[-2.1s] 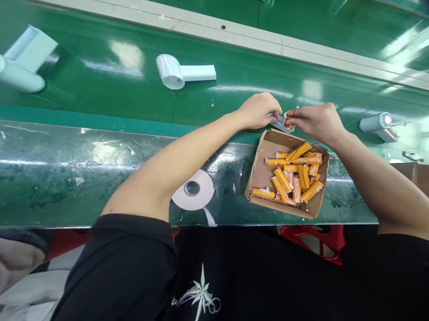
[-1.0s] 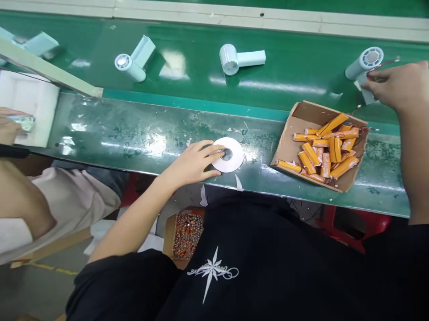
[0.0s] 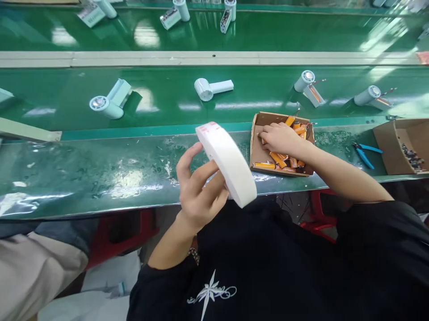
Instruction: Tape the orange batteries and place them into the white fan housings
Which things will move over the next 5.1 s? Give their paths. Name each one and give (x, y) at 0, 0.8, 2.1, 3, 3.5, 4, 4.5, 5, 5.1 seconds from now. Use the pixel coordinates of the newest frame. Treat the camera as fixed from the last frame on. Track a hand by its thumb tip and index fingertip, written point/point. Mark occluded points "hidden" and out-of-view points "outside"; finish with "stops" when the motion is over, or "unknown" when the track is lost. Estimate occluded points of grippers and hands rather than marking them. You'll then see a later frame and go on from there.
white tape roll: (227, 164) (245, 171) (241, 169) (197, 168) (186, 161) stops
pale fan housing: (210, 88) (210, 88) (210, 88) (210, 88) (247, 85) (258, 97) (262, 98) (266, 98) (270, 100)
orange battery: hidden (264, 154) (279, 142) hidden hidden (321, 96) (271, 91) (269, 99) (272, 98)
left hand: (227, 183)/(234, 174) (230, 184)/(253, 178) (234, 178)/(248, 175) (203, 188)/(211, 179) (241, 79)/(239, 73) (248, 106)/(252, 108) (262, 93)/(263, 95) (267, 86)/(270, 90) (269, 87)/(271, 90)
right hand: (264, 143)/(262, 140) (272, 176)/(270, 167) (271, 157)/(286, 135) unknown

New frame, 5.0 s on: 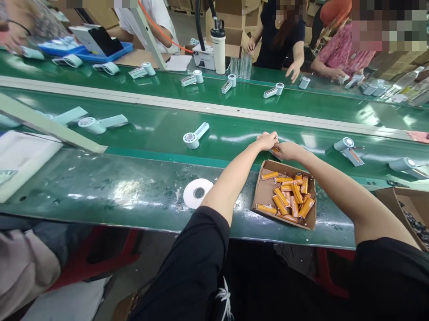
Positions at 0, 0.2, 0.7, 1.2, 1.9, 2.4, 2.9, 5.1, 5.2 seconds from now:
white tape roll: (198, 193) (198, 193) (198, 193) (202, 193) (192, 200) (245, 213) (243, 204) (212, 197) (212, 197)
pale fan housing: (273, 148) (276, 151) (280, 144) (322, 161) stops
pale fan housing: (195, 136) (195, 136) (195, 136) (195, 136) (195, 136) (195, 136) (195, 136) hidden (250, 149)
orange battery: (276, 150) (281, 151) (298, 154) (328, 160) stops
orange battery: hidden hidden hidden hidden hidden (274, 189) (265, 200) (253, 147) (257, 153)
left hand: (275, 139)/(277, 142) (277, 140)/(278, 142) (282, 139)/(284, 142) (211, 202)/(214, 190) (206, 219)/(201, 197) (233, 221)/(248, 217) (229, 214)/(248, 210) unknown
right hand: (272, 153)/(272, 150) (275, 150)/(276, 150) (274, 154)/(277, 151) (300, 160)/(295, 158) (267, 174)/(263, 171) (273, 199)/(281, 195) (264, 211)/(263, 191) (221, 139)/(225, 143) (250, 158)/(250, 153)

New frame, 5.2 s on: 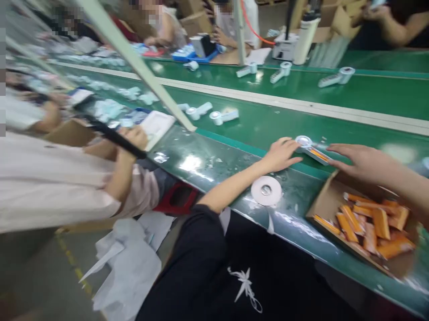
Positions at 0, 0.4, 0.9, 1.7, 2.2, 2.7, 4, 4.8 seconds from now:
white tape roll: (266, 190) (267, 186) (258, 181) (302, 220) (307, 211) (307, 226) (268, 186) (265, 177)
orange battery: hidden hidden hidden (367, 223) (374, 218) (398, 232) outside (392, 223)
left hand: (296, 160)/(297, 150) (262, 205)/(266, 196) (261, 196)/(261, 185) (284, 220)/(304, 229) (293, 218)/(315, 225) (294, 238)/(309, 231) (261, 197)/(272, 194) (258, 154)/(259, 149)
right hand: (322, 161)/(320, 155) (307, 225)/(302, 206) (306, 243)/(306, 237) (337, 226)/(334, 215) (337, 214)/(342, 192) (382, 227)/(422, 216) outside (360, 226)/(385, 217)

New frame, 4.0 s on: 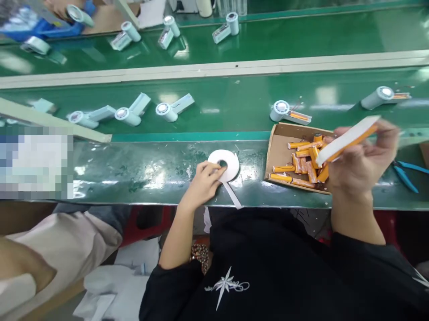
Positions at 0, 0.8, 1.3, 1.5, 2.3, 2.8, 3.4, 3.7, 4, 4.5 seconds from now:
white tape roll: (223, 165) (219, 157) (219, 157) (219, 157) (219, 157) (219, 157) (219, 157) (219, 157) (220, 156) (234, 163)
pale fan housing: (173, 109) (173, 109) (208, 104) (229, 107) (219, 112) (227, 110) (240, 106) (246, 109) stops
orange battery: (350, 141) (314, 157) (313, 165) (314, 159) (229, 104) (238, 102) (252, 101) stops
left hand: (221, 178)/(230, 170) (201, 135)/(202, 129) (209, 110)/(210, 109) (222, 119)/(221, 120) (228, 110)/(228, 110) (234, 105)/(235, 108) (233, 110)/(234, 105) (210, 176)/(216, 164) (215, 170)/(222, 159) (224, 176)/(231, 169)
right hand: (340, 151)/(361, 129) (300, 168)/(315, 152) (298, 169)/(304, 156) (290, 171)/(290, 152) (230, 112)/(229, 104) unknown

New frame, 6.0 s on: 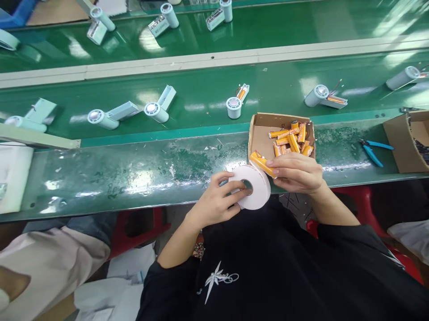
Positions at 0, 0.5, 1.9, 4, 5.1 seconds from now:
white tape roll: (249, 186) (243, 178) (246, 184) (217, 172) (216, 170)
pale fan housing: (160, 106) (160, 106) (160, 106) (160, 106) (221, 100)
orange battery: (263, 165) (266, 169) (263, 159) (349, 95) (228, 87)
left hand: (237, 197)/(250, 193) (232, 188)/(247, 190) (237, 197)/(248, 187) (221, 180)/(223, 172) (228, 104)/(232, 106)
right hand: (268, 180)/(267, 175) (266, 178)/(258, 156) (262, 171)/(279, 152) (333, 104)/(367, 71) (234, 102)/(229, 89)

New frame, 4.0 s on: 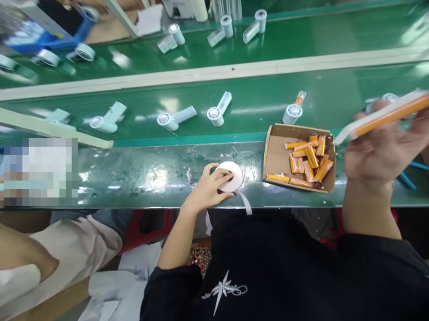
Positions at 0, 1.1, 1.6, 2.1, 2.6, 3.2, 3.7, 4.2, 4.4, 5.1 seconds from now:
white tape roll: (229, 177) (228, 175) (228, 175) (230, 175) (226, 164) (179, 171) (249, 191) (251, 190) (255, 186) (229, 176)
pale fan housing: (219, 111) (242, 111) (247, 112) (257, 112) stops
orange battery: (389, 116) (248, 96) (252, 115) (282, 119) stops
orange battery: hidden hidden hidden hidden (315, 156) (287, 185) (281, 185) (279, 181) (297, 172) (304, 148)
left hand: (233, 186)/(235, 178) (244, 111)/(247, 112) (249, 106)/(255, 107) (232, 178)/(234, 168) (236, 189)/(226, 175) (207, 183)/(193, 173) (237, 199)/(251, 197) (240, 199)/(257, 197) (251, 201)/(264, 196) (228, 131)/(229, 124)
right hand: (363, 119)/(405, 86) (251, 110)/(247, 96) (252, 122)/(249, 115) (304, 145)/(300, 139) (302, 159)/(301, 149) (279, 194)/(275, 188) (273, 194)/(273, 177) (271, 190)/(273, 163) (264, 179)/(284, 148) (290, 163)/(314, 155)

